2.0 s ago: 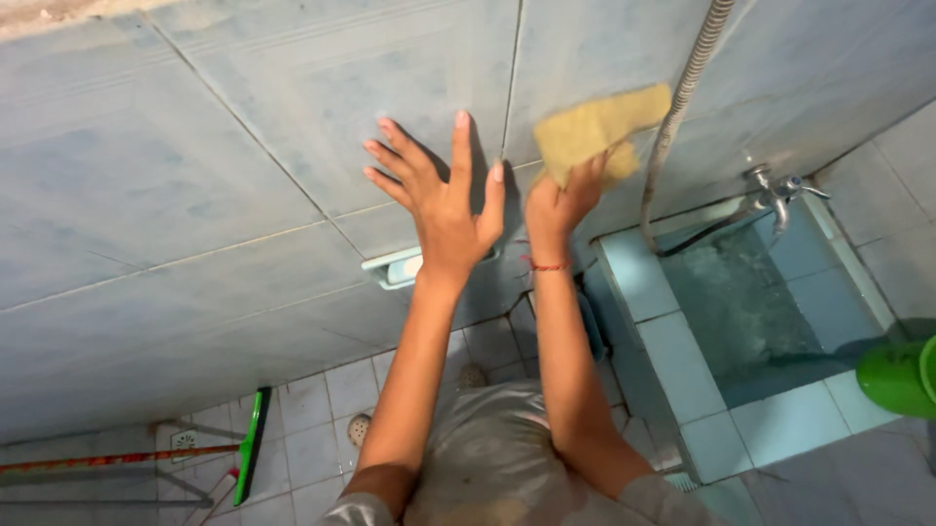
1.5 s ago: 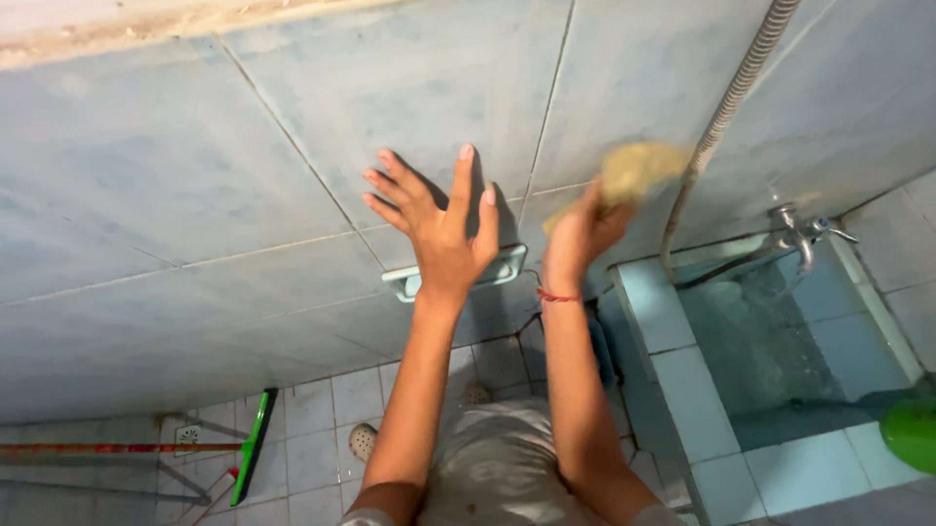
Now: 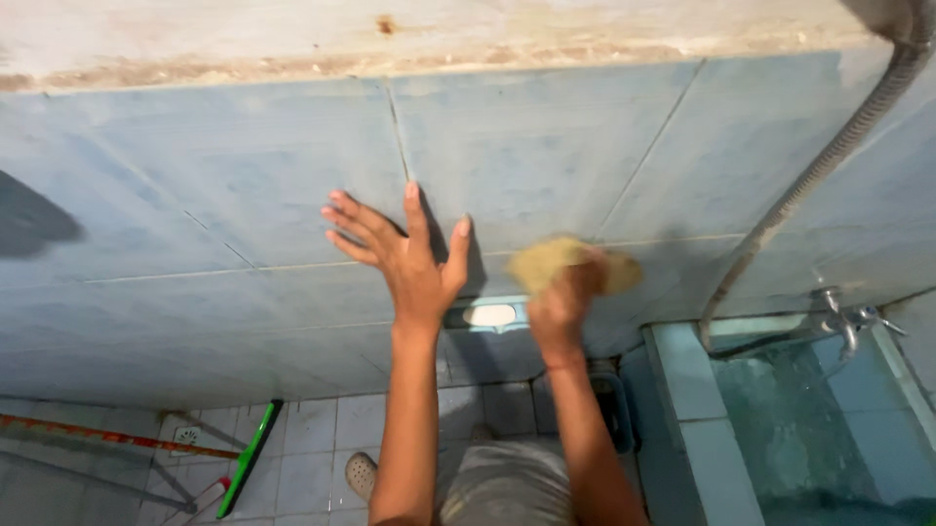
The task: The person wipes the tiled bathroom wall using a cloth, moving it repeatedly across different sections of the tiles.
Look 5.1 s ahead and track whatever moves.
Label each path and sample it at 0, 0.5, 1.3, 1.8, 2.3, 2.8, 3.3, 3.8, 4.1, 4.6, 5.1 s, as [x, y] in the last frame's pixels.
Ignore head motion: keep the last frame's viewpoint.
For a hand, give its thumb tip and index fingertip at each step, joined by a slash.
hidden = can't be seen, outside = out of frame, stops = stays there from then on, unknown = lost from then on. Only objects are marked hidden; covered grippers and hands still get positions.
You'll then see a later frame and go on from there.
yellow cleaning cloth: [570, 267] [544, 249] [596, 245] [473, 270] [561, 227] [676, 205] [505, 258] [380, 253] [378, 255] [234, 273] [225, 237]
left hand: [463, 221]/[408, 185] [454, 221]/[389, 185] [442, 228]/[376, 196] [424, 241]/[354, 207] [400, 239]/[331, 214] [402, 243]/[350, 206] [332, 247]/[290, 214] [213, 243]/[162, 208] [193, 231]/[134, 194] [117, 247]/[66, 211] [93, 269]/[75, 222]
right hand: [551, 275]/[580, 253] [504, 268]/[513, 246] [552, 267]/[596, 239] [459, 283]/[452, 259] [542, 238]/[564, 207] [631, 225]/[669, 192] [488, 270]/[504, 235] [359, 263]/[375, 227] [372, 267]/[390, 240] [214, 283]/[200, 247] [220, 247]/[239, 234]

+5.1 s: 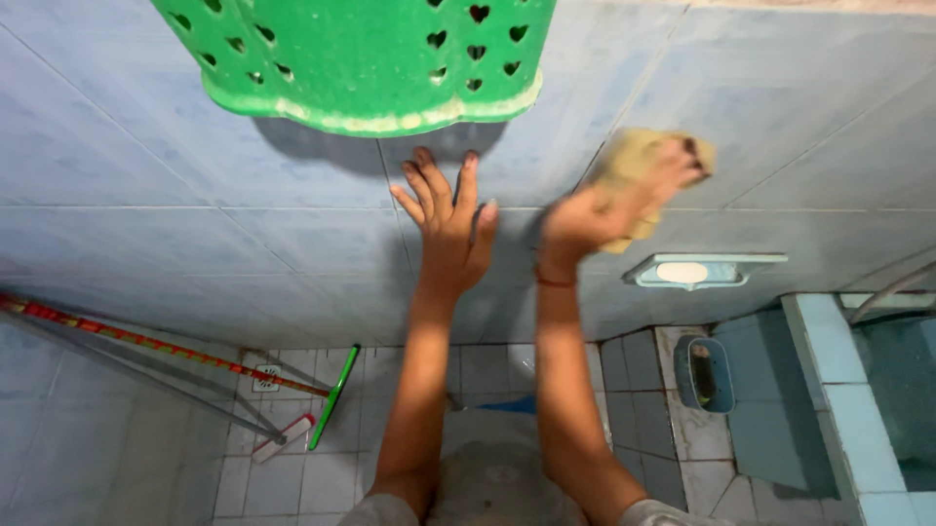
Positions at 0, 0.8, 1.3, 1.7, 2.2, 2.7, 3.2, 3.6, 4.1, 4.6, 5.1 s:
yellow cleaning cloth: [646, 178] [522, 198] [640, 208] [532, 253] [646, 172] [897, 181] [894, 198] [858, 178] outside outside outside
left hand: [491, 206]/[468, 157] [461, 218]/[448, 162] [470, 220]/[452, 165] [476, 221]/[458, 167] [566, 220]/[512, 160] [658, 211]/[616, 156] [781, 193]/[793, 149] [799, 185]/[805, 140] [893, 175]/[879, 124] outside outside
right hand: [623, 190]/[682, 175] [491, 206]/[511, 168] [620, 212]/[680, 187] [506, 260]/[497, 242] [605, 188]/[637, 148] [845, 174]/[914, 171] [857, 215]/[888, 180] [827, 202]/[865, 151] outside outside outside

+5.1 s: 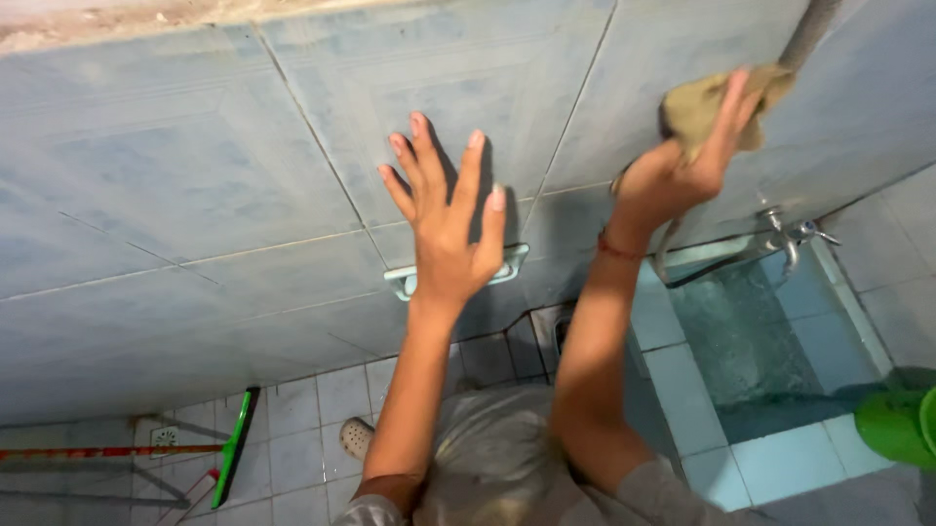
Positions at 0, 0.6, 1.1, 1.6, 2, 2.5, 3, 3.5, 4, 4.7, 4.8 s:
yellow cleaning cloth: [720, 111] [652, 204] [624, 191] [590, 205] [625, 211] [512, 238] [388, 265] [186, 233] [165, 301] [195, 263] [109, 240]
left hand: [496, 193]/[480, 136] [571, 208]/[553, 157] [525, 229]/[544, 189] [464, 233]/[418, 199] [390, 234]/[335, 211] [338, 266]/[292, 238] [298, 271]/[249, 241] [66, 320]/outside outside outside outside
right hand: [695, 129]/[739, 71] [631, 206]/[668, 176] [579, 200]/[615, 168] [557, 217]/[602, 196] [579, 212]/[621, 190] [504, 225]/[505, 207] [389, 286]/[377, 252] [153, 259]/[169, 200] [154, 305]/[181, 294] [159, 260]/[206, 237] [71, 240]/[94, 205]

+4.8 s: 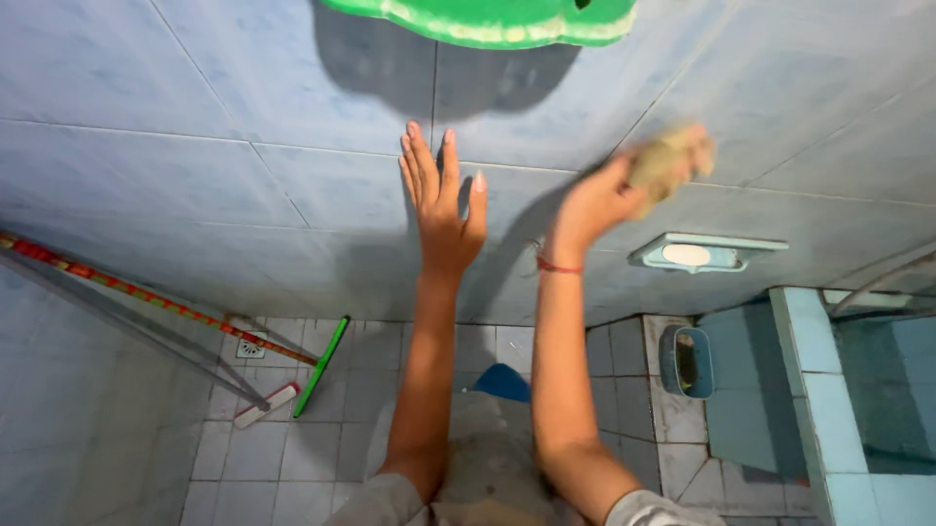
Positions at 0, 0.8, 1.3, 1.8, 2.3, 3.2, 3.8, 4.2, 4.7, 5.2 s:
yellow cleaning cloth: [665, 164] [634, 114] [515, 256] [360, 199] [283, 146] [270, 152] [175, 141] [85, 38] [198, 93] [245, 112]
left hand: [476, 181]/[447, 134] [437, 241]/[419, 200] [317, 232]/[286, 188] [190, 139]/[94, 100] [210, 165]/[133, 111] outside [8, 104]/outside [33, 116]/outside [105, 121]/outside [87, 106]/outside
right hand: [629, 153]/[664, 133] [577, 128]/[653, 91] [518, 248]/[538, 230] [348, 208]/[364, 174] [242, 153]/[295, 135] [249, 173]/[255, 121] [165, 165]/[107, 105] [69, 98]/[26, 13] [154, 76]/[221, 83] [223, 112]/[207, 49]

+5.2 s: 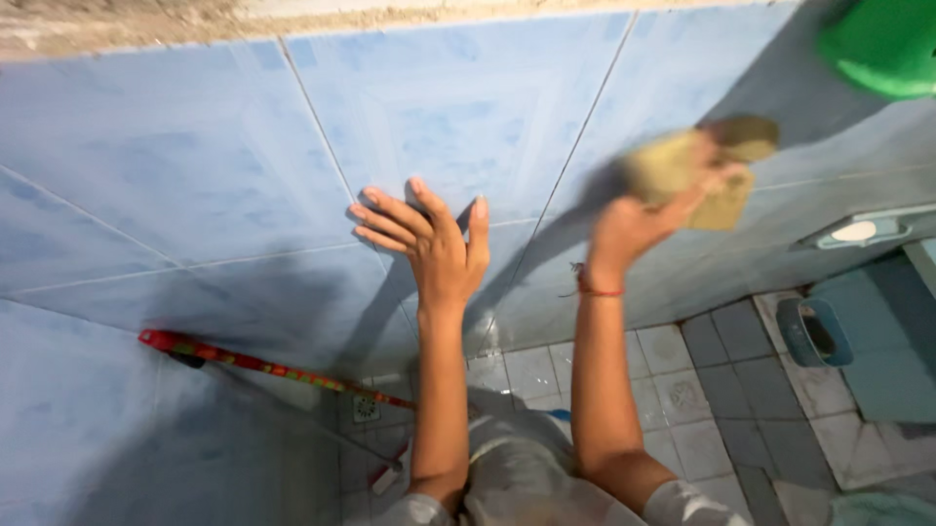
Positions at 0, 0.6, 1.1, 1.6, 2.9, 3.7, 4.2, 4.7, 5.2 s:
yellow cleaning cloth: [699, 172] [666, 213] [655, 176] [445, 179] [598, 258] [645, 224] [720, 235] [731, 233] [750, 237]
left hand: [480, 202]/[406, 182] [475, 209]/[387, 195] [471, 213]/[378, 192] [472, 225]/[425, 178] [423, 219]/[339, 202] [512, 230]/[460, 200] [571, 235]/[552, 195] [663, 234]/[647, 196] [702, 221]/[689, 185]
right hand: [625, 178]/[671, 125] [588, 213]/[658, 188] [588, 161]/[642, 137] [415, 220]/[417, 176] [567, 244]/[595, 234] [587, 224]/[650, 211] [693, 216]/[729, 214] [696, 219]/[738, 205] [712, 240]/[768, 212]

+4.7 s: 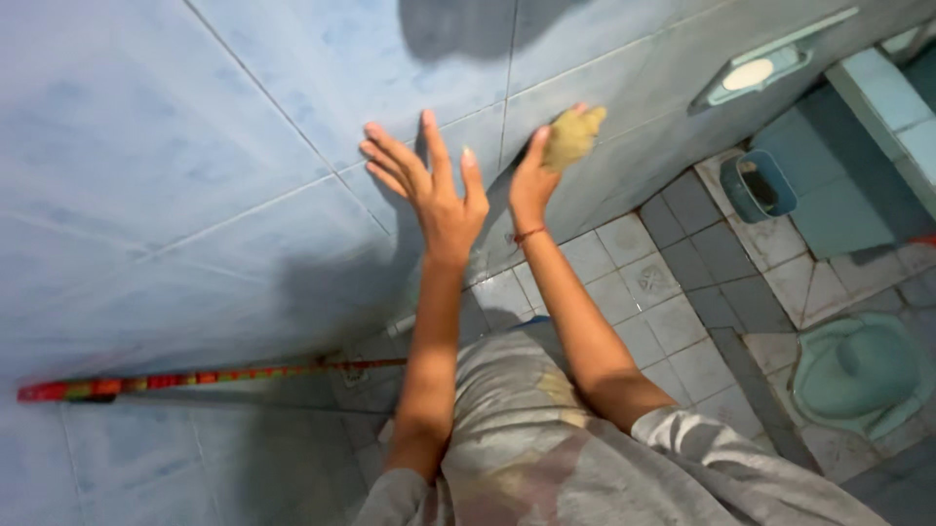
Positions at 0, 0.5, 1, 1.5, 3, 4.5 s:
yellow cleaning cloth: [572, 136] [599, 136] [676, 23] [759, 35] [700, 85] outside
left hand: [465, 155]/[426, 115] [511, 131]/[479, 93] [611, 90]/[577, 49] [671, 65]/[632, 27] [650, 68]/[629, 30] outside
right hand: [531, 128]/[575, 103] [565, 147]/[607, 104] [627, 64]/outside [712, 51]/[769, 3] [665, 90]/[702, 40] outside

